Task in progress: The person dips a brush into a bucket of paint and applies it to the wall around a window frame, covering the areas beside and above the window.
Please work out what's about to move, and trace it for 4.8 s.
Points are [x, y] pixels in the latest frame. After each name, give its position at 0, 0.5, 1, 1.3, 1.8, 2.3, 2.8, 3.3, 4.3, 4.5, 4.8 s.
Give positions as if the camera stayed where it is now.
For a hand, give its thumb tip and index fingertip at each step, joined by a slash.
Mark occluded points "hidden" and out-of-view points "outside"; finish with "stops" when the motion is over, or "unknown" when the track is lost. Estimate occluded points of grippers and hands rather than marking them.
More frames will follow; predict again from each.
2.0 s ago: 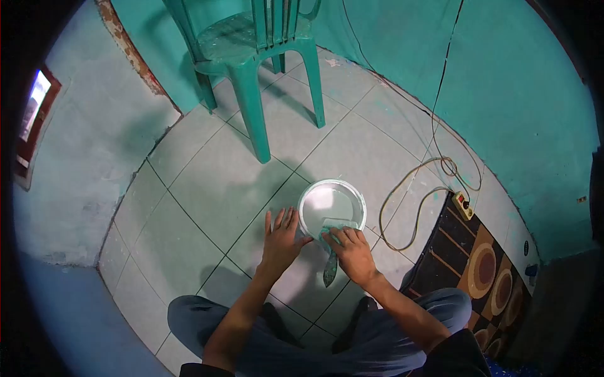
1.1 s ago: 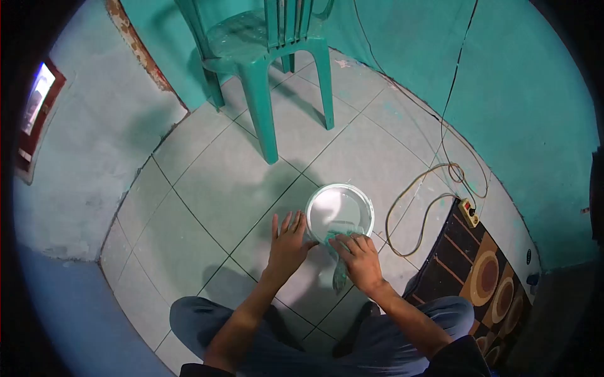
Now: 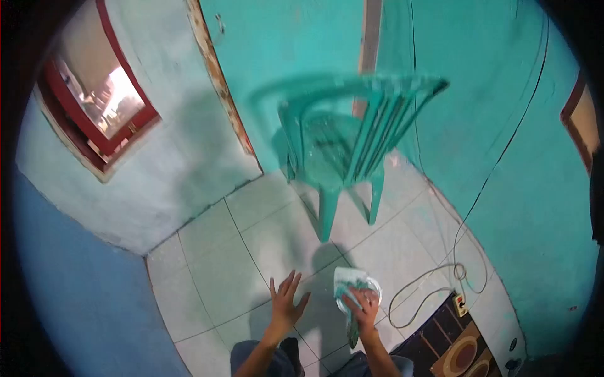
teal paint-stained paintbrush: [351, 300] hidden hidden hidden [105, 9] hidden hidden hidden hidden hidden hidden
left hand: [308, 292]/[299, 271] [63, 270]/[60, 227] unknown

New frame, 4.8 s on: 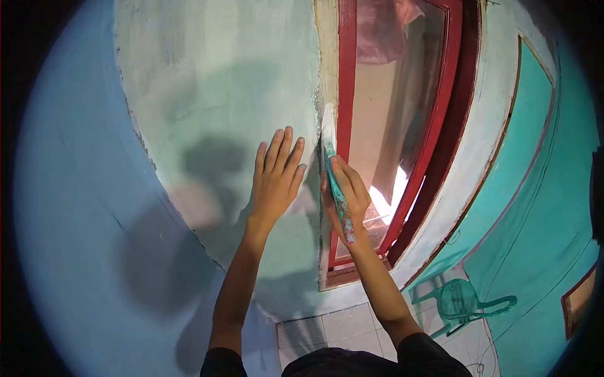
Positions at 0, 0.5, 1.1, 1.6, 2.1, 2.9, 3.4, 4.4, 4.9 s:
teal paint-stained paintbrush: [336, 184] [334, 202] [335, 214] [335, 226] [345, 148] [334, 197] [331, 237] [350, 158] [331, 246]
left hand: [302, 165]/[300, 136] [303, 168]/[302, 138] [303, 180]/[303, 154] [304, 180]/[303, 153] [302, 164]/[303, 132] [304, 170]/[305, 140] unknown
right hand: [329, 175]/[335, 156] [328, 193]/[329, 174] [328, 205]/[332, 189] [331, 223]/[332, 204] [334, 133]/[341, 111] [328, 194]/[331, 166] [325, 230]/[327, 213] [337, 144]/[345, 121] [327, 245]/[327, 225]

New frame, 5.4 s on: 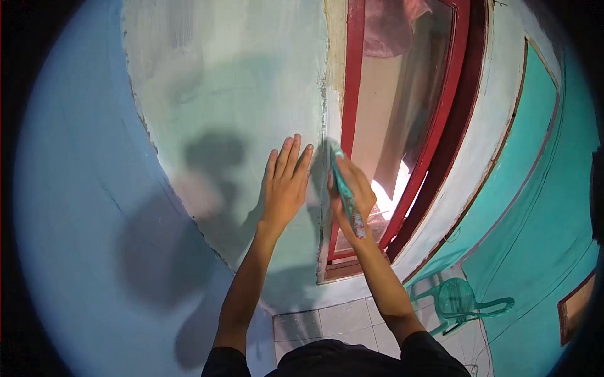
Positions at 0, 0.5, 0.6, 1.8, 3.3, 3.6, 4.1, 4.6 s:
teal paint-stained paintbrush: [343, 185] [333, 246] [332, 252] [331, 254] [332, 238] [328, 268] [331, 253] [328, 264]
left hand: [306, 171]/[309, 144] [302, 196]/[305, 173] [304, 195]/[305, 174] [303, 208]/[306, 187] [298, 233]/[304, 215] [302, 240]/[305, 223] [300, 245]/[305, 228] [303, 246]/[305, 229]
right hand: [332, 179]/[338, 153] [328, 241]/[328, 226] [327, 248]/[328, 232] [327, 253]/[327, 231] [329, 232]/[331, 225] [324, 262]/[324, 255] [326, 247]/[326, 234] [322, 258]/[323, 250]

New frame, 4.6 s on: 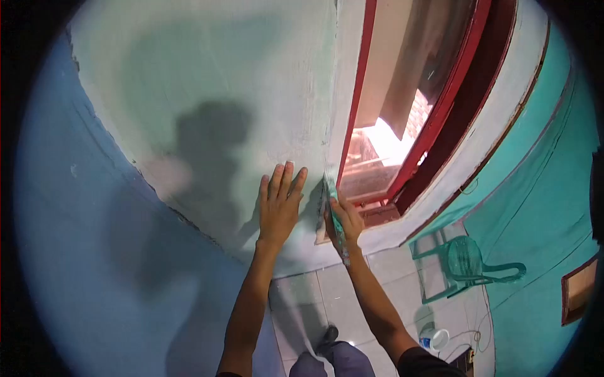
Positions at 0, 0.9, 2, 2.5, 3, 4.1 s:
teal paint-stained paintbrush: [337, 219] [335, 212] [340, 210] [324, 250] [326, 231] [331, 228]
left hand: [300, 195]/[302, 169] [301, 210]/[300, 192] [301, 210]/[298, 193] [298, 216]/[298, 200] [297, 215]/[297, 199] [303, 215]/[300, 197]
right hand: [328, 210]/[330, 199] [322, 208]/[325, 197] [326, 203]/[332, 194] [319, 251]/[318, 240] [321, 225]/[323, 220] [328, 224]/[329, 218]

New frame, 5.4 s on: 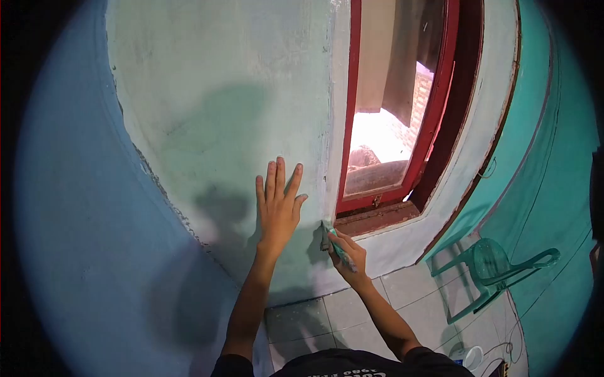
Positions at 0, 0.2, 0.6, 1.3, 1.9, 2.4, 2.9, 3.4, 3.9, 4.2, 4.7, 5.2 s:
teal paint-stained paintbrush: [339, 248] [347, 207] [344, 218] [350, 196] [336, 256] [337, 229] [331, 264] [334, 246] [337, 267] [344, 228] [333, 271] [350, 230]
left hand: [304, 193]/[299, 163] [304, 194]/[299, 163] [305, 193]/[299, 163] [305, 194]/[299, 163] [305, 195]/[299, 166] [306, 217]/[303, 194] [305, 217]/[303, 194] unknown
right hand: [331, 246]/[330, 232] [334, 208]/[338, 188] [339, 211]/[343, 198] [336, 182]/[343, 161] [330, 252]/[332, 239] [332, 222]/[336, 210] [326, 261]/[326, 244] [328, 237]/[330, 227] [331, 266]/[331, 249] [335, 216]/[340, 201] [329, 269]/[328, 253] [339, 223]/[342, 203]

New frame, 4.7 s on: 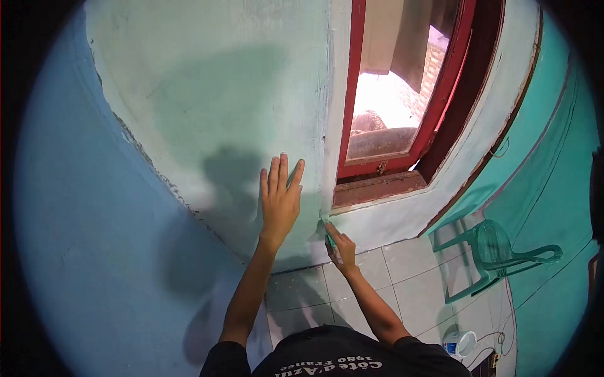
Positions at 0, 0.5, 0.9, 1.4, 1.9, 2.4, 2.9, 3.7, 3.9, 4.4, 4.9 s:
teal paint-stained paintbrush: [331, 240] [350, 198] [335, 239] [343, 204] [333, 202] outside hidden hidden hidden hidden hidden
left hand: [299, 184]/[301, 159] [299, 186]/[301, 160] [299, 186]/[301, 160] [299, 189]/[300, 165] [301, 189]/[301, 162] outside unknown
right hand: [328, 239]/[327, 221] [339, 190]/[343, 168] [330, 240]/[328, 221] [336, 193]/[339, 175] [329, 201]/[326, 177] outside unknown

